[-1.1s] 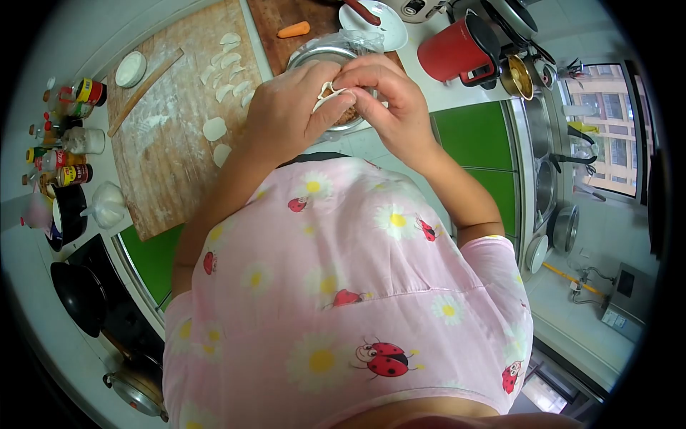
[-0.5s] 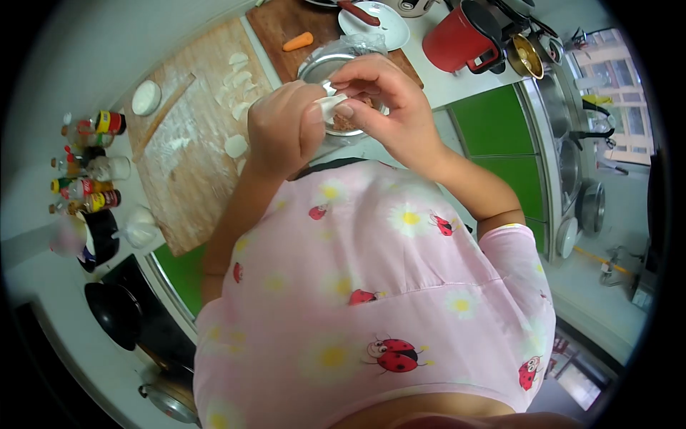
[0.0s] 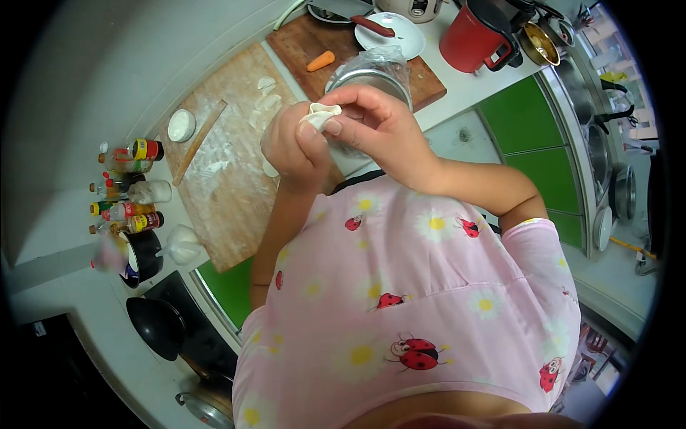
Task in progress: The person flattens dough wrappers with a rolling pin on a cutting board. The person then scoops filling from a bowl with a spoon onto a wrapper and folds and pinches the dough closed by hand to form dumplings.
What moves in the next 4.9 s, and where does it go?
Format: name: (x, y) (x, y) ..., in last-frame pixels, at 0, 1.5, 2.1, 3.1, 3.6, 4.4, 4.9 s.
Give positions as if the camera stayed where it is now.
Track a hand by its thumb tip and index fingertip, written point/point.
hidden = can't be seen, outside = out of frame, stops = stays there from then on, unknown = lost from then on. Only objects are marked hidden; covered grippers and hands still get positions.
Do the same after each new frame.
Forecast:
white dough dumpling: (320, 116) (336, 111) (335, 113) (333, 122) (334, 117) (340, 126) (328, 122)
left hand: (303, 119)/(313, 107) (343, 108)/(339, 90) (350, 113)/(349, 94) (348, 120)/(352, 102) (348, 114)/(354, 97) (343, 123)/(351, 116) (316, 119)/(331, 116)
right hand: (329, 124)/(320, 108) (348, 101)/(348, 91) (345, 114)/(340, 101) (341, 120)/(336, 113) (343, 112)/(338, 104) (333, 108)/(333, 105) (335, 107)/(347, 121)

